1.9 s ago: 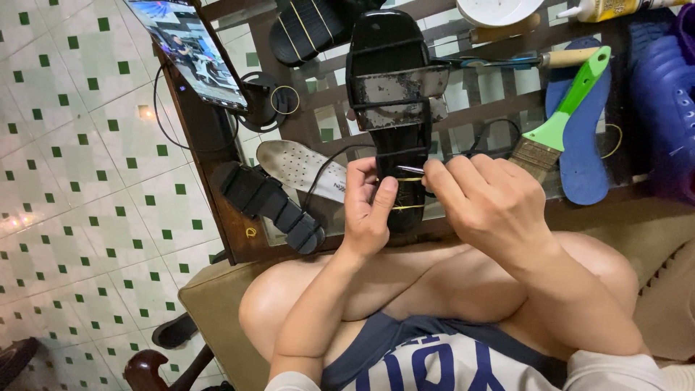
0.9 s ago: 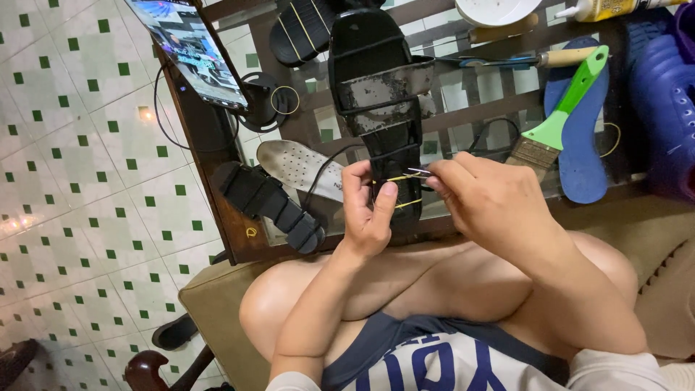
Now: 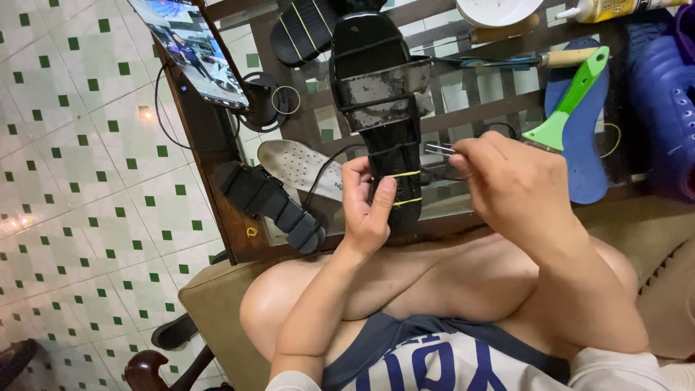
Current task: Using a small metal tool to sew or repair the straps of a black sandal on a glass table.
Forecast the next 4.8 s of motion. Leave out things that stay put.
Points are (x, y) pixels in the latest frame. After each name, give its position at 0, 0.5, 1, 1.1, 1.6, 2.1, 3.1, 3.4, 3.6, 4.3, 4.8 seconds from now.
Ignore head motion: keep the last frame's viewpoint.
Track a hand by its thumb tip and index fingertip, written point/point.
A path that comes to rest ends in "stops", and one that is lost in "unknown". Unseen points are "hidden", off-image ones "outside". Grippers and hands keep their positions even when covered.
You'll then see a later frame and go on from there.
black sandal with worn grey straps: (383, 115) (378, 115) (383, 116) (383, 115) (405, 122) (379, 117) (388, 117) (409, 123) (414, 124) (397, 121) (413, 125)
metal tweezers: (444, 151) (429, 165) (422, 172) (423, 171) (449, 141) (452, 148) (426, 171) (477, 128) (477, 123) (434, 172) (544, 97)
black shoelace: (447, 165) (458, 147) (466, 145) (466, 145) (443, 152) (439, 161) (441, 161) (456, 139) (457, 119) (446, 117) (500, 115)
left hand: (390, 183)/(378, 162) (386, 183)/(376, 160) (389, 180)/(381, 164) (388, 180)/(380, 164) (401, 185)/(395, 169) (383, 181)/(376, 161) (391, 178)/(385, 164) (404, 187)/(397, 167) (407, 190)/(398, 168) (396, 184)/(390, 163) (406, 189)/(399, 167)
right hand: (461, 152)/(461, 150) (444, 168)/(445, 161) (435, 172)/(442, 182) (436, 168)/(441, 179) (461, 145)/(460, 145) (469, 153)/(468, 148) (440, 166)/(442, 176) (492, 130)/(484, 133) (500, 127)/(496, 124) (449, 176)/(450, 170) (556, 108)/(540, 100)

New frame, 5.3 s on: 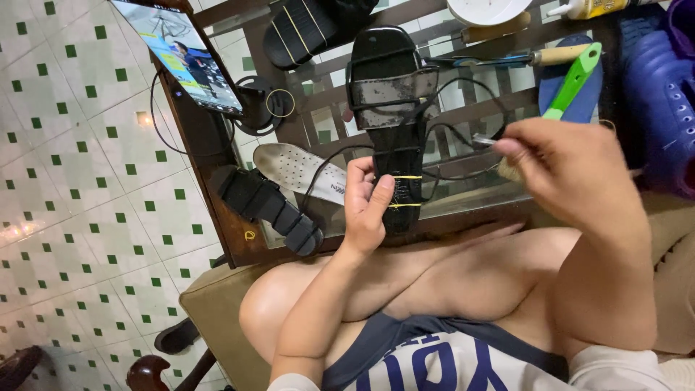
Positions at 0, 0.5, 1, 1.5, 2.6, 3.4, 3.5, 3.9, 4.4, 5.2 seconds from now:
black sandal with worn grey straps: (392, 123) (385, 121) (383, 119) (388, 120) (416, 126) (416, 125) (415, 125) (403, 125) stops
metal tweezers: (486, 141) (552, 108) (433, 170) (426, 170) (603, 76) (640, 114) (670, 109) (444, 162) (422, 170) (420, 170)
black shoelace: (467, 136) (449, 122) (433, 110) (437, 111) (516, 124) (481, 121) (481, 117) (470, 113) stops
left hand: (388, 183)/(384, 163) (382, 177)/(380, 159) (379, 177)/(377, 159) (383, 173)/(383, 161) (406, 190)/(403, 167) (418, 202)/(401, 167) (418, 201)/(401, 167) (415, 196)/(394, 167) (421, 194)/(397, 168) (420, 191)/(399, 165)
right hand: (508, 145)/(511, 138) (565, 126)/(565, 113) (456, 175)/(448, 167) (443, 171)/(438, 175) (613, 84)/(604, 89) (654, 126)/(646, 123) (677, 125)/(665, 110) (465, 168)/(458, 159) (440, 176)/(433, 172) (432, 166)/(437, 174)

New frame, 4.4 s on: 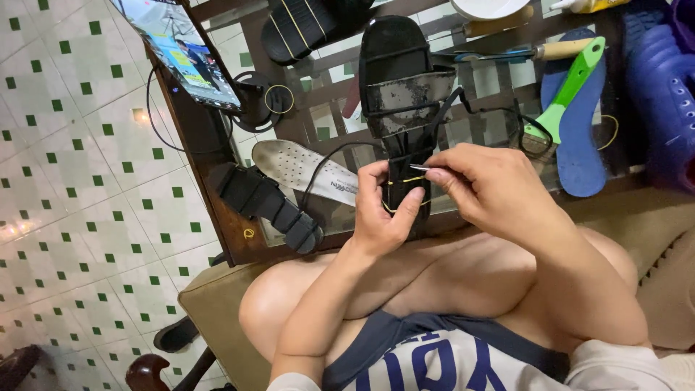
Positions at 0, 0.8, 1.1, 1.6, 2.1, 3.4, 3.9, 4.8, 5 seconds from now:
black sandal with worn grey straps: (403, 122) (404, 122) (401, 122) (403, 121) (394, 124) (386, 118) (398, 120) stops
metal tweezers: (421, 167) (419, 167) (418, 169) (416, 180) (509, 145) (411, 213) (420, 214) (439, 194) (422, 179)
black shoelace: (469, 111) (471, 112) (465, 116) (442, 142) (440, 155) (462, 148) (468, 143) stops
left hand: (420, 192)/(395, 166) (419, 189)/(398, 162) (417, 190)/(395, 160) (382, 182)/(396, 160) (397, 188)/(389, 162) (396, 191)/(383, 166) (400, 189)/(389, 164) (403, 189)/(388, 176) (404, 193)/(387, 177)
right hand: (439, 173)/(432, 169) (431, 164)/(436, 172) (428, 160)/(434, 169) (434, 170)/(426, 177) (418, 180)/(424, 184) (411, 175)/(409, 171) (412, 182)/(417, 183) (425, 198)/(429, 180) (437, 184)/(429, 178)

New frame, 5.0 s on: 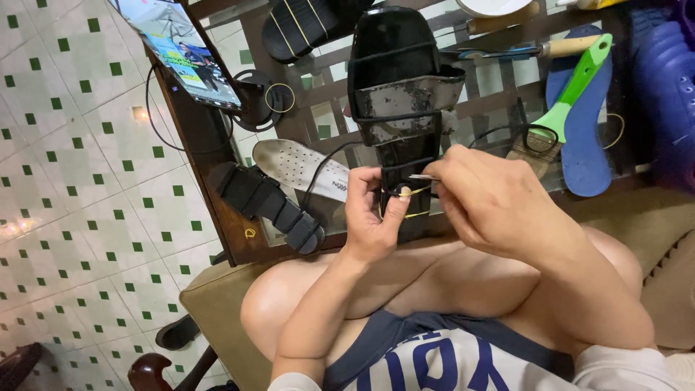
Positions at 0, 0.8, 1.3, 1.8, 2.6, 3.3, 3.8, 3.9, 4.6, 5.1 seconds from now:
black sandal with worn grey straps: (401, 121) (385, 117) (385, 117) (383, 114) (387, 117) (389, 118) (385, 116) (385, 116) (392, 118) (392, 118)
metal tweezers: (425, 178) (418, 183) (417, 181) (412, 170) (420, 179) (420, 170) (426, 173) (426, 174) (433, 155) (433, 168)
black shoelace: (475, 139) (473, 142) (473, 142) (475, 143) (474, 143) (476, 140) (475, 141) (475, 141) (435, 162) (436, 175)
left hand: (406, 192)/(389, 176) (393, 197)/(378, 170) (394, 197)/(379, 170) (392, 193)/(377, 165) (395, 193)/(382, 172) (396, 191)/(383, 168) stops
right hand: (440, 183)/(432, 178) (448, 193)/(437, 176) (442, 193)/(435, 179) (435, 176)/(429, 163) (438, 182)/(439, 194) (462, 168)/(443, 174) (443, 181)/(448, 173) (441, 182)/(445, 173) (453, 149)/(453, 152) (454, 171)/(452, 165)

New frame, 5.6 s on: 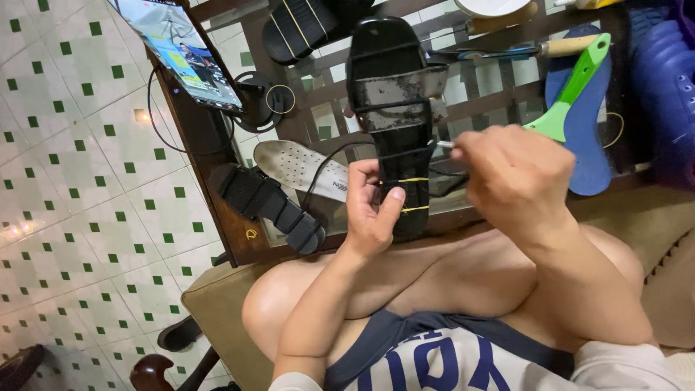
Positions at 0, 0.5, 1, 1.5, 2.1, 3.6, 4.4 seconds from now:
black sandal with worn grey straps: (395, 121) (385, 118) (390, 119) (393, 120) (382, 118) (382, 119) (377, 114)
metal tweezers: (446, 144) (455, 158) (426, 174) (505, 112) (432, 170) (448, 161) (461, 104)
black shoelace: (437, 152) (430, 163) (428, 147) (456, 137) (438, 123) (438, 128) (440, 114)
left hand: (397, 194)/(388, 169) (389, 192)/(380, 167) (392, 193)/(383, 168) (394, 194)/(385, 168) (388, 193)/(378, 166) (388, 191)/(378, 164) (378, 185)/(372, 155)
right hand: (472, 142)/(462, 144) (477, 156)/(475, 150) (447, 173)/(445, 171) (526, 113)/(528, 109) (452, 177)/(447, 169) (499, 185)/(458, 148) (467, 95)/(462, 96)

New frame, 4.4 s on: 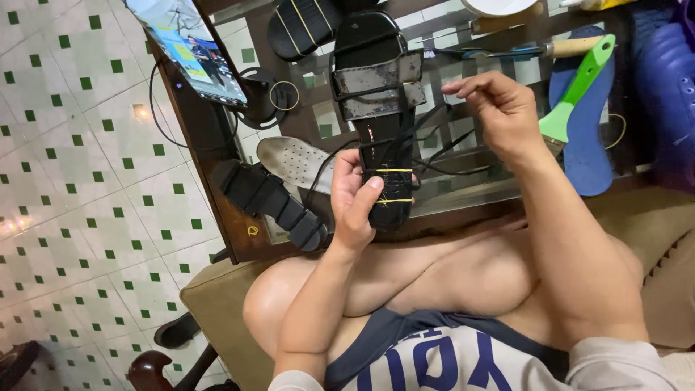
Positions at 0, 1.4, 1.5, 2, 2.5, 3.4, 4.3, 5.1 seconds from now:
metal tweezers: (460, 104) (431, 161) (444, 146) (542, 73) (644, 81) (428, 169) (512, 106) (533, 135)
black shoelace: (440, 114) (432, 131) (439, 128) (476, 104) (423, 153) (422, 143) (468, 120) (464, 126)
left hand: (377, 184)/(372, 154) (383, 189)/(370, 162) (383, 189)/(370, 162) (388, 192)/(377, 167) (381, 188)/(370, 161) (386, 190)/(373, 164) (392, 192)/(381, 167) (390, 191)/(379, 166)
right hand: (466, 95)/(462, 97) (461, 169)/(455, 165) (477, 157)/(463, 148) (561, 95)/(561, 94) (636, 116)/(633, 96) (450, 181)/(446, 167) (531, 121)/(520, 110) (554, 153)/(542, 135)

